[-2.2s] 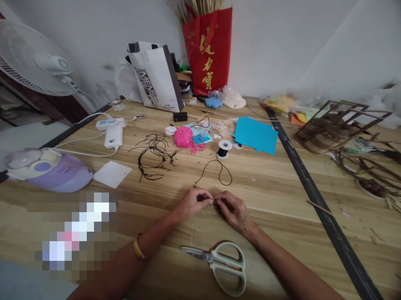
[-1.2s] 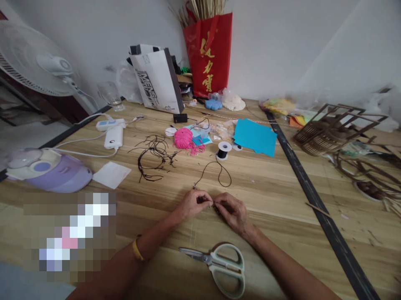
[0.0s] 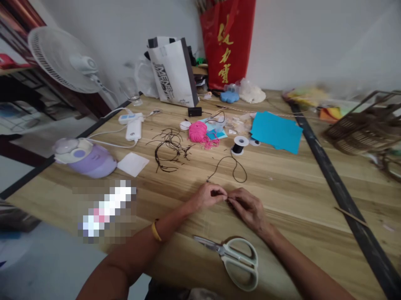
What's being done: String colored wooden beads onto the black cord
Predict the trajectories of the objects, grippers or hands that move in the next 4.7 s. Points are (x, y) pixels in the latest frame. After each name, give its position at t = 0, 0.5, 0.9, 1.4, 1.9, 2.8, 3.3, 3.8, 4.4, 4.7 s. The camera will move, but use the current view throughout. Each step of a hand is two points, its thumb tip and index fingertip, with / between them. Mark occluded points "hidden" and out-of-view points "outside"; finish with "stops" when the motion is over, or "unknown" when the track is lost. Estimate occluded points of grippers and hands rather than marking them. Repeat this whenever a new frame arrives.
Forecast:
right hand: (230, 201)/(227, 200) (230, 201)/(228, 201) (230, 199)/(228, 200) (229, 200)/(228, 201) (233, 200)/(228, 200) (236, 198)/(232, 200) (235, 199)/(232, 200) (235, 201)/(232, 201) (235, 198)/(233, 195) (223, 206)/(221, 201)

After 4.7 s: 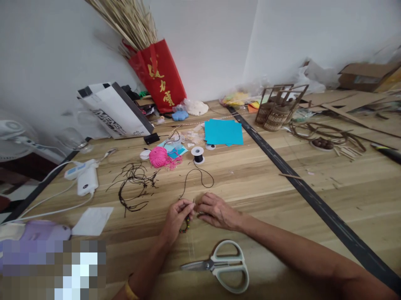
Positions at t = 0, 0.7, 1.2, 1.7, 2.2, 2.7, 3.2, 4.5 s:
left hand: (197, 205)/(194, 211) (205, 208)/(203, 208) stops
right hand: (200, 219)/(197, 215) (205, 214)/(203, 215) (213, 198)/(215, 201) (213, 203)/(213, 207) (207, 205)/(207, 207) stops

